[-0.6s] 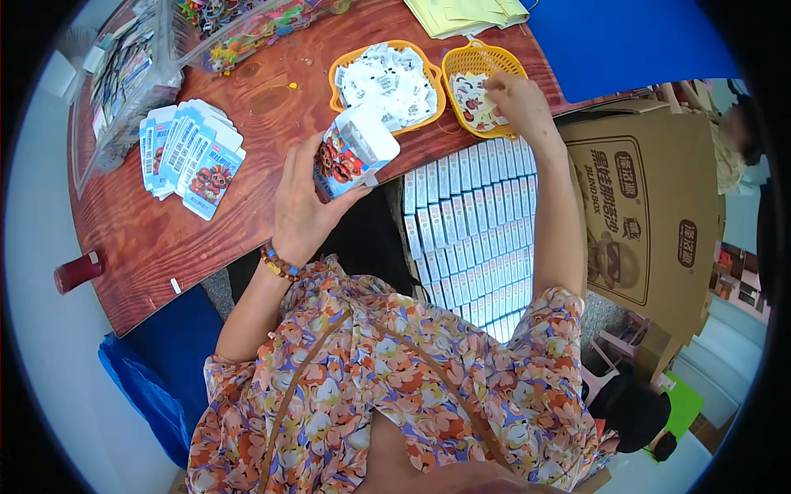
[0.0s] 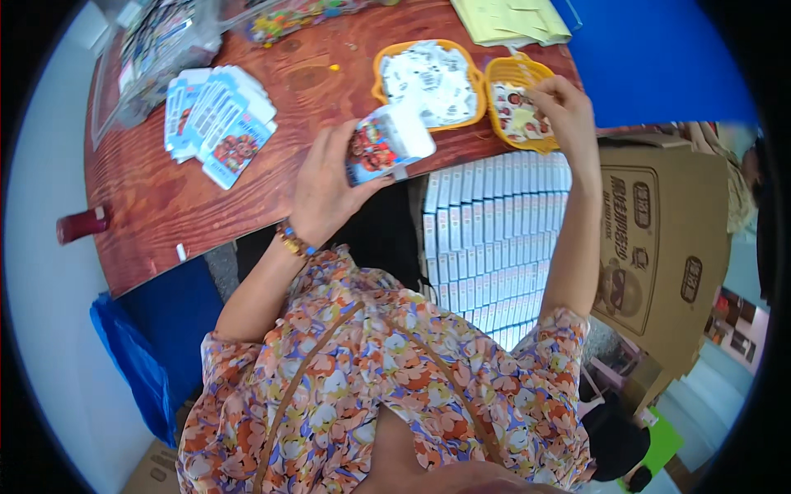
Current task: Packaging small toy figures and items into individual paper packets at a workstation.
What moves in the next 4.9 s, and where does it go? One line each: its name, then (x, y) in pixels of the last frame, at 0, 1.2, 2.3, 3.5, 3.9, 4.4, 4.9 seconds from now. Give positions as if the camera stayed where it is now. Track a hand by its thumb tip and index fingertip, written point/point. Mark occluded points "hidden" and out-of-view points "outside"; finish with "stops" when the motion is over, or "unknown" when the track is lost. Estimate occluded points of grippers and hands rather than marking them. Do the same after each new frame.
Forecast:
small blue cartoon-printed box: (384, 144) (331, 166) (253, 164) (255, 186) (264, 206) (274, 216) (281, 220)
small cartoon character sticker: (517, 100) (406, 69) hidden hidden hidden hidden hidden
left hand: (384, 178)/(355, 121) (339, 200)/(303, 147) (284, 179)/(233, 149) (258, 197)/(223, 167) (258, 211)/(244, 182) (270, 217)/(255, 189) (276, 219)/(255, 190)
right hand: (529, 98)/(531, 100) (409, 78)/(418, 79) (265, 173)/(254, 145) (268, 170)/(255, 153) (272, 181)/(264, 174) (281, 179)/(272, 176) (290, 193)/(280, 184)

